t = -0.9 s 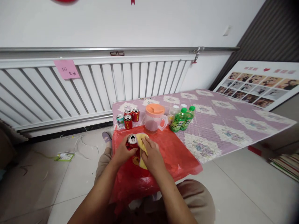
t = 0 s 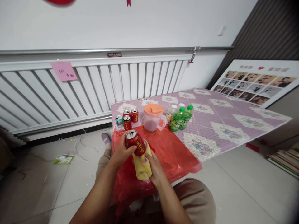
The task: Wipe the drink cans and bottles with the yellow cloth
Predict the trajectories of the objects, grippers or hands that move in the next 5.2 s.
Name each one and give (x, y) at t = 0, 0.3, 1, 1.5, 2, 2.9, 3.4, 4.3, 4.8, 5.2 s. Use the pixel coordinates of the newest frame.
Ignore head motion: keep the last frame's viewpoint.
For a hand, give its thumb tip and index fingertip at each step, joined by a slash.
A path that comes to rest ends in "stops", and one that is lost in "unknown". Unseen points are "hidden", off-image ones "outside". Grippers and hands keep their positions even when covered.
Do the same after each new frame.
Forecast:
red drink can: (135, 142) (134, 143) (134, 146) (134, 147) (136, 144) (131, 144) (134, 150) (131, 146) (131, 149) (131, 151)
yellow cloth: (143, 164) (143, 164) (149, 153) (144, 167) (144, 166) (144, 157) (144, 171) (144, 163) (142, 155) (145, 166)
left hand: (136, 146)/(131, 132) (137, 145)/(129, 133) (136, 151)/(132, 135) (135, 153)/(132, 135) (135, 148)/(131, 132) (137, 151)/(130, 134) (136, 156)/(132, 138) (135, 150)/(128, 136) (137, 157)/(132, 139) (134, 158)/(130, 140)
right hand: (144, 152)/(143, 145) (144, 153)/(144, 145) (150, 150)/(150, 139) (143, 155)/(141, 146) (145, 154)/(144, 145) (148, 156)/(144, 144) (141, 156)/(139, 148) (146, 155)/(144, 145) (145, 156)/(139, 142) (145, 157)/(139, 146)

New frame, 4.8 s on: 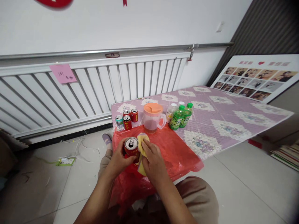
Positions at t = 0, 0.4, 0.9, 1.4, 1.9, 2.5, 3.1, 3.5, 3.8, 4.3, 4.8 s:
red drink can: (131, 148) (131, 151) (131, 153) (131, 154) (132, 149) (129, 148) (133, 151) (134, 148) (140, 147) (152, 147) (194, 139)
yellow cloth: (142, 154) (145, 165) (137, 164) (146, 165) (144, 171) (148, 159) (153, 163) (167, 153) (166, 153) (174, 160) (174, 160)
right hand: (145, 156)/(138, 141) (145, 156)/(139, 145) (141, 161)/(136, 146) (146, 155)/(141, 147) (143, 154)/(141, 148) (151, 153)/(146, 142) (156, 158)/(148, 147) (170, 155)/(163, 146) (163, 157)/(162, 148) (151, 157)/(156, 141) (187, 144)/(192, 138)

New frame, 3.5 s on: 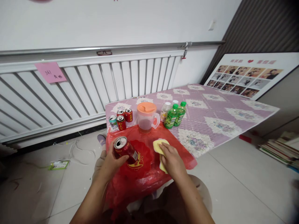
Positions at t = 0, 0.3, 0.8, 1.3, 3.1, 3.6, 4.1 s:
red drink can: (126, 150) (132, 149) (144, 148) (187, 138) (187, 125) stops
yellow cloth: (161, 152) (160, 153) (167, 159) stops
left hand: (129, 154)/(120, 138) (136, 153)/(127, 138) (152, 155)/(139, 137) (131, 161)/(126, 150) unknown
right hand: (163, 155)/(157, 146) (157, 157)/(155, 148) (144, 158)/(150, 141) (180, 143)/(186, 137) (183, 130)/(187, 125) (183, 130)/(190, 124) (180, 140)/(179, 138)

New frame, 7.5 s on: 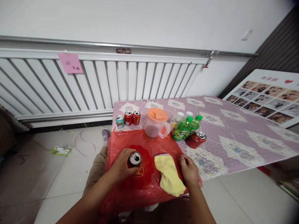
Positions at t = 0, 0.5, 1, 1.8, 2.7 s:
clear pitcher with orange lid: (156, 123) (156, 123) (160, 121) (172, 116) (168, 157)
right hand: (181, 157)/(180, 156) (177, 140)/(176, 138) unknown

